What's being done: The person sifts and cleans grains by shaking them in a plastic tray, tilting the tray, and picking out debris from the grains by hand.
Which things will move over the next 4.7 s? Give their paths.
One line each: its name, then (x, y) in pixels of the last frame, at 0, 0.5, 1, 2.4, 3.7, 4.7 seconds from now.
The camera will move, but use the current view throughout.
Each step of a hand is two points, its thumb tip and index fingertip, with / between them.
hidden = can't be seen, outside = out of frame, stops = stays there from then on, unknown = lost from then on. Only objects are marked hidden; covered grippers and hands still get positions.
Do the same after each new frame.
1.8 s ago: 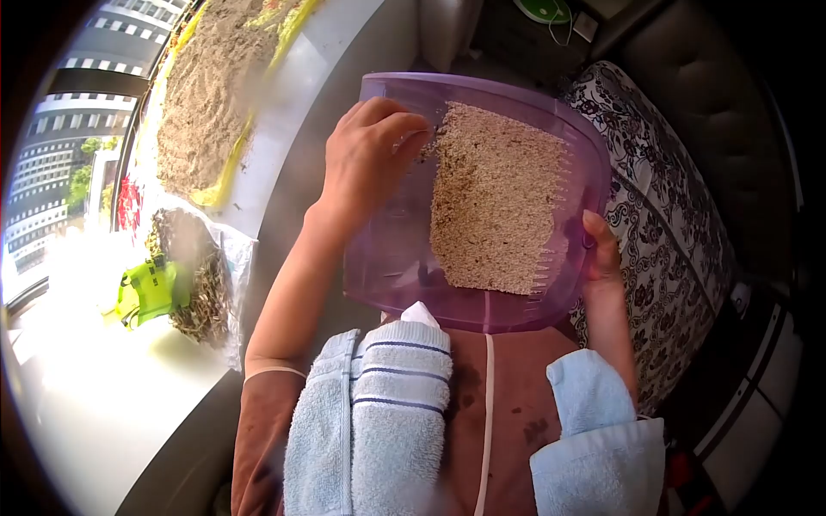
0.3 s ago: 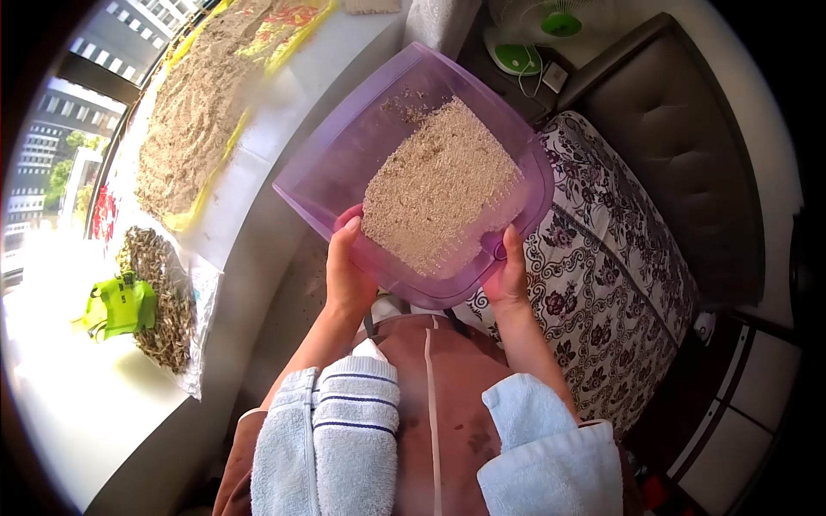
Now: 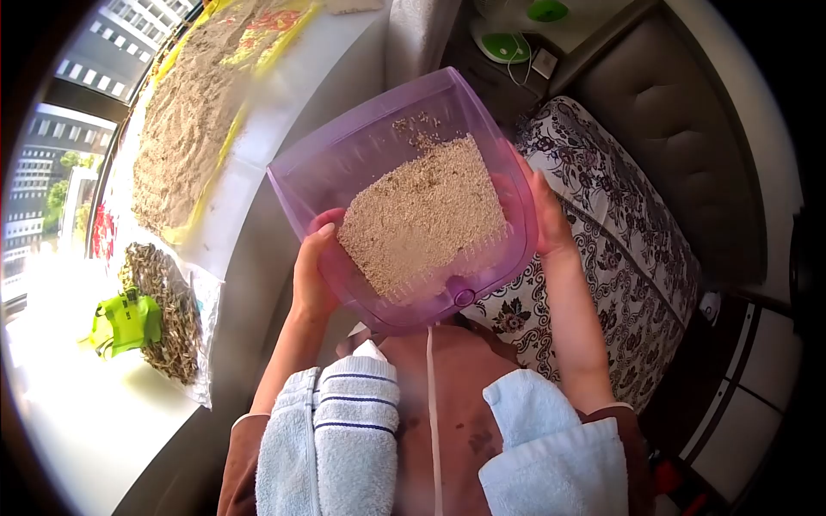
translucent purple plastic tray of grains: (410, 200) (407, 172) (419, 161) (456, 190) (413, 221) (293, 223)
left hand: (323, 227)/(347, 209) (259, 182)/(277, 146) (261, 165)/(270, 126) (294, 172)/(295, 128) (333, 189)/(330, 165) (216, 244)/(222, 227)
right hand: (536, 170)/(497, 145) (526, 196)/(527, 136) (560, 223)/(537, 144) (584, 245)/(572, 177) (489, 215)/(481, 192) (343, 183)/(332, 161)

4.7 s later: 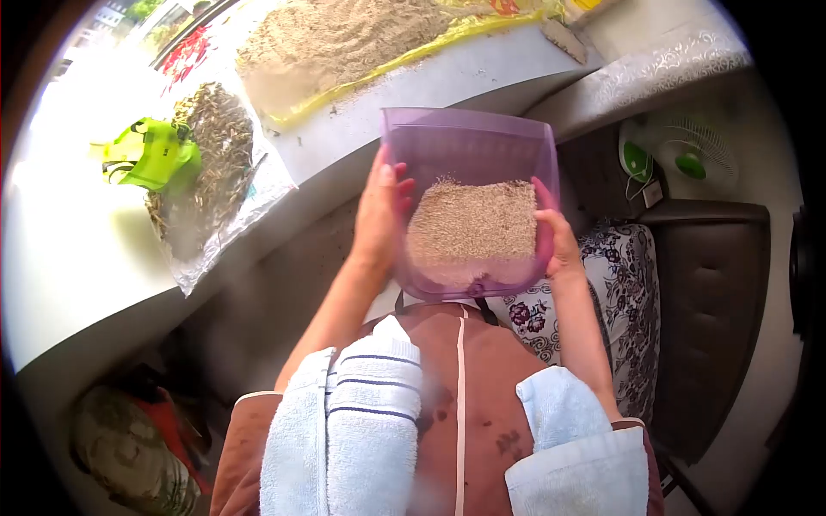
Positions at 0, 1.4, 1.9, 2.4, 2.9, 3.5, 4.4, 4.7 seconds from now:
translucent purple plastic tray of grains: (471, 206) (359, 34) (326, 41) (340, 21) (353, 9) (373, 6) (356, 12) (354, 13)
left hand: (385, 165)/(385, 149) (287, 49)/(289, 50) (262, 53)/(268, 54) (275, 33)/(280, 32) (291, 17)/(290, 21) (322, 9)/(312, 16) (298, 22)/(294, 26) (292, 35)/(293, 37)
right hand: (538, 212)/(526, 179) (402, 14)/(398, 9) (370, 23)/(370, 16) (382, 0)/(375, 2) outside outside outside/(387, 2) outside

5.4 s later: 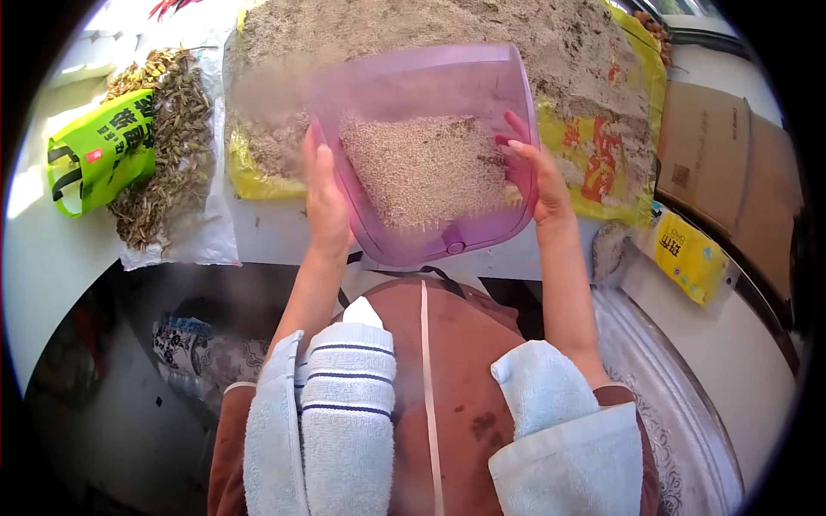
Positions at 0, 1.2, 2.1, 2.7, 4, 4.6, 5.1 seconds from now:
translucent purple plastic tray of grains: (427, 156) (393, 158) (426, 183) (429, 183) (393, 139) (386, 164) (383, 170)
left hand: (319, 146)/(322, 119) (227, 242)/(201, 222) (430, 117)/(446, 102) (406, 119)/(423, 102) (318, 200)/(325, 150) (271, 161)/(299, 132) (274, 164)/(319, 146)
right hand: (511, 143)/(505, 116) (507, 172)/(483, 145) (540, 199)/(510, 154) (539, 205)/(513, 166) (551, 178)/(516, 131) (467, 142)/(484, 107) (469, 143)/(486, 107)

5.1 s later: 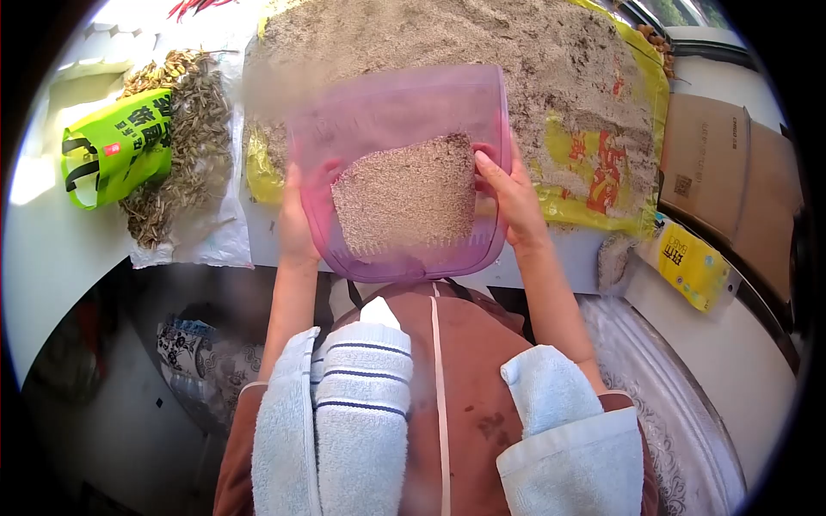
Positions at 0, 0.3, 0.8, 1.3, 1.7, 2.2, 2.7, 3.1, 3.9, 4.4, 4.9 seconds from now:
translucent purple plastic tray of grains: (401, 178) (410, 182) (392, 189) (387, 187) (383, 185) (406, 175) (422, 181) (405, 181) (414, 151) (438, 191) (443, 211)
left hand: (297, 168)/(340, 153) (303, 175)/(319, 154) (291, 177)/(332, 167) (286, 181)/(314, 159) (286, 182)/(312, 160) (308, 172)/(329, 145) (327, 169)/(335, 144) (317, 183)/(327, 160) (357, 208)/(342, 184) (376, 161)/(390, 141) (391, 137)/(413, 128)
right hand: (483, 155)/(498, 120) (488, 161)/(499, 132) (463, 173)/(482, 137) (461, 167)/(471, 136) (456, 165)/(472, 128) (485, 152)/(490, 121) (504, 151)/(507, 122) (478, 150)/(480, 124) (529, 183)/(502, 159) (558, 206)/(522, 174) (556, 227)/(520, 187)

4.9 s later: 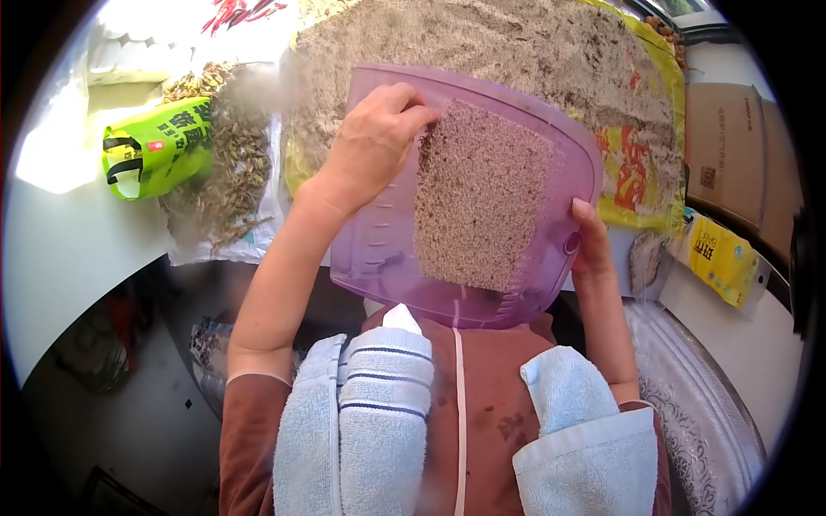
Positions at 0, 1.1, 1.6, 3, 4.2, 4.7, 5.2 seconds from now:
translucent purple plastic tray of grains: (467, 196) (456, 200) (454, 200) (457, 198) (452, 203) (454, 208) (455, 211)
left hand: (413, 124)/(432, 116) (395, 162)/(404, 148) (398, 161)/(401, 145) (363, 171)/(364, 151) (323, 320)/(321, 315) (360, 189)/(358, 170) (369, 184)/(368, 177)
right hand: (574, 203)/(541, 173) (567, 200)/(532, 174) (563, 201)/(528, 173) (570, 203)/(535, 173) (554, 194)/(524, 177) (558, 205)/(528, 180) (558, 205)/(528, 184)

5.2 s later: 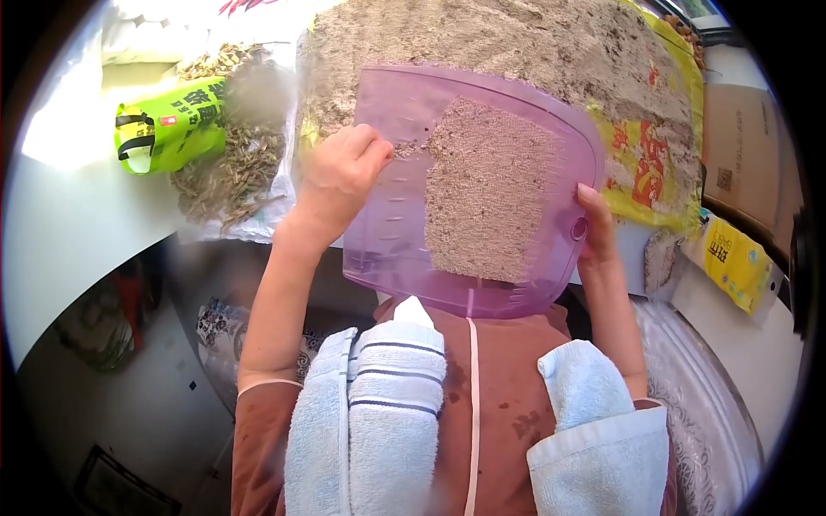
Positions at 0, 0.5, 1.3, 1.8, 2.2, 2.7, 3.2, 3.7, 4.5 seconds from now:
translucent purple plastic tray of grains: (472, 191) (466, 181) (473, 176) (477, 176) (480, 175) (477, 178) (481, 167) (472, 176) (474, 173)
left hand: (385, 157)/(384, 150) (375, 214)/(376, 195) (422, 155)/(416, 148) (446, 159)/(443, 150) (431, 144)/(442, 144) (436, 156)/(439, 132) (319, 227)/(320, 213) (430, 196)/(431, 184) (416, 175)/(430, 186)
right hand: (578, 189)/(547, 168) (571, 176)/(537, 153) (581, 175)/(547, 154) unknown

